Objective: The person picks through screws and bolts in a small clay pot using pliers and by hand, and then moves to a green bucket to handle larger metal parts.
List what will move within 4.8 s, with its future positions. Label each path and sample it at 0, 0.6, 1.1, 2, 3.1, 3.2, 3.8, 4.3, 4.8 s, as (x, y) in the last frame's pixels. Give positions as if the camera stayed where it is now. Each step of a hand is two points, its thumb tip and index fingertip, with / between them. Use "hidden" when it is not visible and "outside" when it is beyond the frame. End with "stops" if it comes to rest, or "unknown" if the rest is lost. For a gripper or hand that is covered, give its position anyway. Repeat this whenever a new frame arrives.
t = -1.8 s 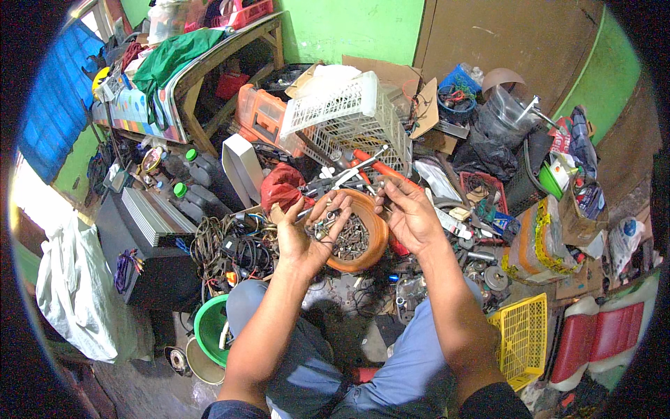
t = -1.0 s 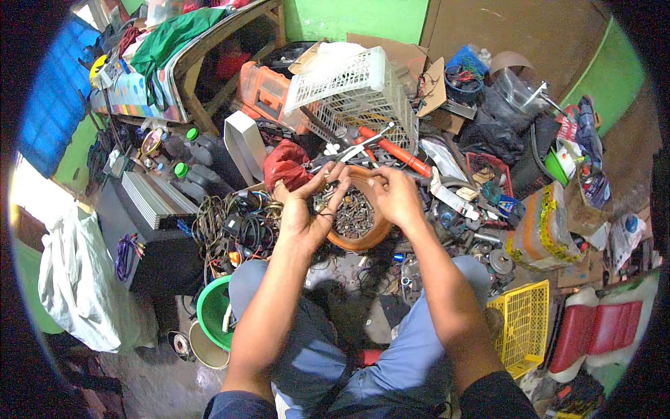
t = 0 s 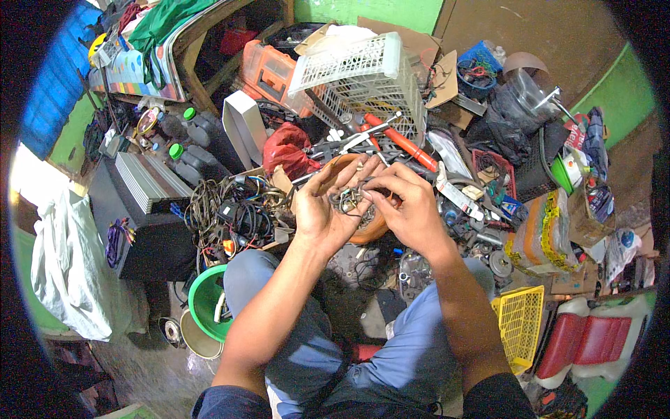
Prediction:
handful of screws and bolts: (348, 198) (346, 200) (346, 201) (346, 202) (346, 198) (343, 198) (315, 186) (334, 194) (342, 202)
small metal screw: hidden hidden hidden hidden (386, 166) (392, 160) (413, 149) hidden hidden
left hand: (327, 165)/(362, 157) (325, 166)/(364, 157) (325, 166)/(362, 157) (330, 164)/(362, 158) (329, 167)/(358, 159) (328, 167)/(357, 158) (298, 160)/(323, 142) (318, 163)/(347, 149) (329, 167)/(358, 160)
right hand: (373, 195)/(371, 184) (373, 195)/(373, 187) (371, 196)/(372, 187) (367, 203)/(360, 189) (388, 170)/(390, 157) (394, 164)/(395, 150) (414, 153)/(414, 145) (387, 173)/(388, 163) (359, 212)/(353, 197)

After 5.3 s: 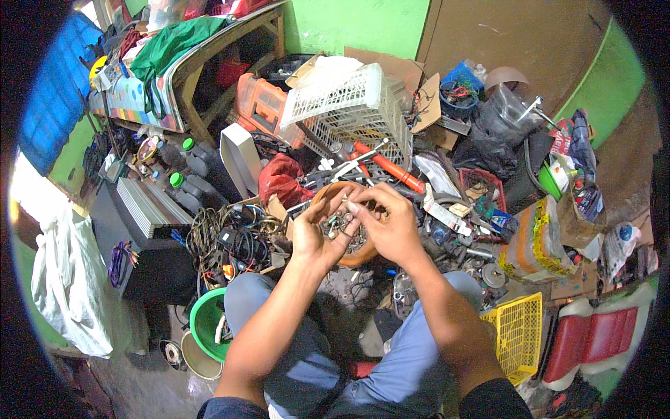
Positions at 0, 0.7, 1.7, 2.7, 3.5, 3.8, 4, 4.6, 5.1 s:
handful of screws and bolts: (334, 224) (334, 219) (330, 216) (329, 225) (442, 235) (514, 291) (510, 316) (503, 325) (493, 306)
small metal bolt: (347, 200) (400, 179) (367, 197) hidden hidden hidden hidden hidden hidden
small dark nut: hidden hidden hidden (344, 207) (459, 226) (527, 288) (519, 318) (515, 326) (524, 316)
left hand: (322, 198)/(344, 189) (319, 194)/(345, 183) (329, 197)/(336, 183) (326, 200)/(343, 192) (459, 222)/(463, 206) (530, 283)/(531, 271) (523, 313)/(525, 308) (516, 324)/(519, 319) (510, 295)/(512, 291)
right hand: (356, 210)/(356, 203) (409, 179)/(398, 172) (370, 199)/(370, 192) (357, 206)/(355, 200) (504, 228)/(510, 219) (544, 303)/(552, 295) (520, 336)/(528, 332) (521, 339)/(527, 335) (520, 321)/(529, 317)

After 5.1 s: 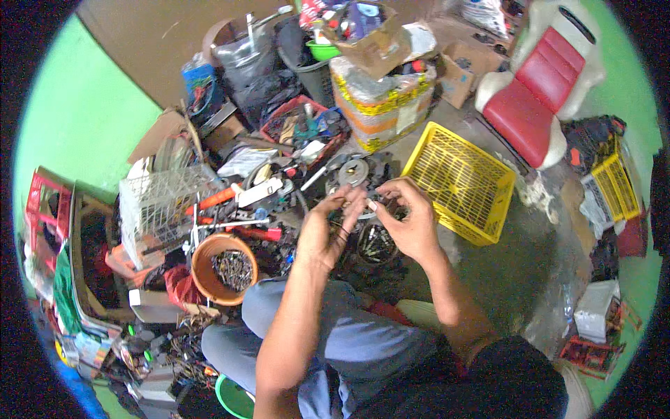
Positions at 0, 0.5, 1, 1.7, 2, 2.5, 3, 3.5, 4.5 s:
handful of screws and bolts: (336, 222) (228, 260) (237, 247) (192, 270) (182, 286) (178, 292) (177, 306) (184, 295) (184, 293)
small dark nut: (372, 198) (316, 227) (319, 219) hidden hidden hidden hidden hidden hidden
short dark bolt: hidden hidden hidden hidden (175, 274) (161, 256) (159, 248) (177, 259) hidden
left hand: (337, 199)/(346, 186) (225, 243)/(230, 222) (232, 227)/(239, 212) (166, 260)/(185, 236) (155, 278)/(169, 257) (155, 284)/(164, 262) (154, 298)/(163, 276) (158, 292)/(168, 266) (157, 289)/(170, 263)
right hand: (373, 206)/(379, 193) (319, 230)/(322, 222) (322, 225)/(322, 214) (163, 229)/(159, 221) (180, 271)/(172, 266) (162, 255)/(160, 254) (157, 243)/(155, 244) (179, 262)/(178, 256) (170, 262)/(171, 259)

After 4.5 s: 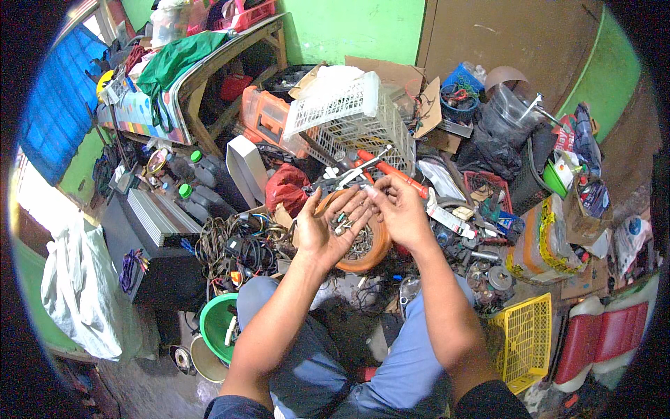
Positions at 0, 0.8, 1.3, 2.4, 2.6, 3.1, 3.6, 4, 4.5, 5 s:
handful of screws and bolts: (340, 223) (333, 219) (337, 221) (334, 219) (327, 215) (330, 219) (335, 221) (339, 223) (339, 224) (330, 219)
small metal bolt: hidden hidden (346, 221) (372, 193) (378, 181) (360, 203) hidden hidden hidden hidden
left hand: (318, 188)/(357, 188) (334, 198)/(343, 176) (320, 188)/(355, 183) (317, 188)/(350, 180) (310, 185)/(341, 174) (316, 188)/(346, 180) (317, 188)/(350, 184) (323, 194)/(349, 190) (324, 195)/(350, 192) (316, 189)/(345, 183)
right hand: (370, 192)/(371, 191) (373, 204)/(374, 198) (356, 225)/(355, 215) (380, 188)/(371, 185) (378, 186)/(374, 184) (366, 207)/(364, 197) (358, 223)/(354, 213) (353, 230)/(354, 217) (354, 227)/(354, 213) (374, 188)/(371, 184)

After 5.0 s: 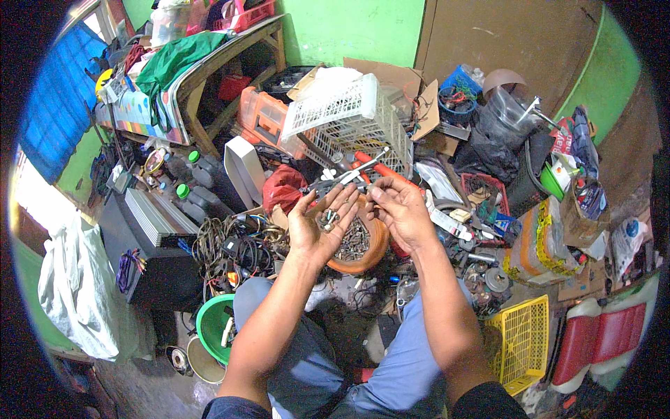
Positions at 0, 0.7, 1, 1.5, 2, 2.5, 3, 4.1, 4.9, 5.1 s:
handful of screws and bolts: (328, 220) (327, 218) (326, 219) (335, 221) (333, 220) (329, 218) (337, 223) (332, 225) (330, 226) (348, 224)
small metal bolt: (370, 192) (374, 192) (359, 201) hidden hidden hidden hidden hidden hidden hidden
small metal nut: hidden hidden hidden hidden hidden hidden hidden (362, 192) (370, 187) (391, 192)
left hand: (314, 190)/(343, 184) (310, 188)/(339, 179) (309, 189)/(339, 180) (314, 188)/(351, 184) (312, 187)/(347, 183) (307, 187)/(344, 179) (310, 187)/(352, 186) (309, 189)/(345, 185) (336, 206)/(340, 185) (358, 207)/(362, 182)
right hand: (372, 189)/(369, 185) (373, 195)/(375, 190) (363, 208)/(361, 198) (351, 219)/(349, 209) (363, 198)/(361, 192) (369, 200)/(371, 191) (354, 223)/(348, 211) (366, 195)/(366, 191) (374, 191)/(373, 184) (397, 198)/(397, 191)

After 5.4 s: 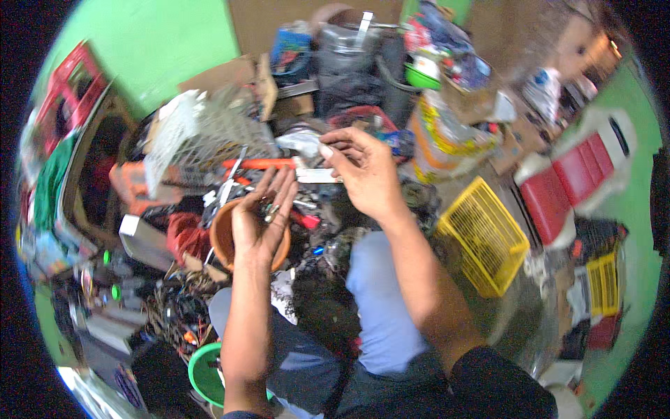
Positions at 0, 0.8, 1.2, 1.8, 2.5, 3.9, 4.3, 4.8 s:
handful of screws and bolts: (269, 214) (430, 228) (395, 188) (236, 237) (223, 246) stops
small metal nut: (322, 146) (456, 252) hidden hidden hidden hidden hidden hidden
left hand: (265, 190)/(274, 167) (439, 215)/(445, 211) (395, 165)/(409, 158) (223, 216)/(234, 206) (207, 220)/(219, 212) (213, 224)/(220, 209) stops
right hand: (323, 155)/(323, 148) (457, 250)/(460, 245) (454, 210)/(455, 205) (227, 193)/(227, 186) (218, 229)/(212, 219) (228, 235)/(222, 225) (226, 217)/(224, 210) (226, 220)/(218, 211)

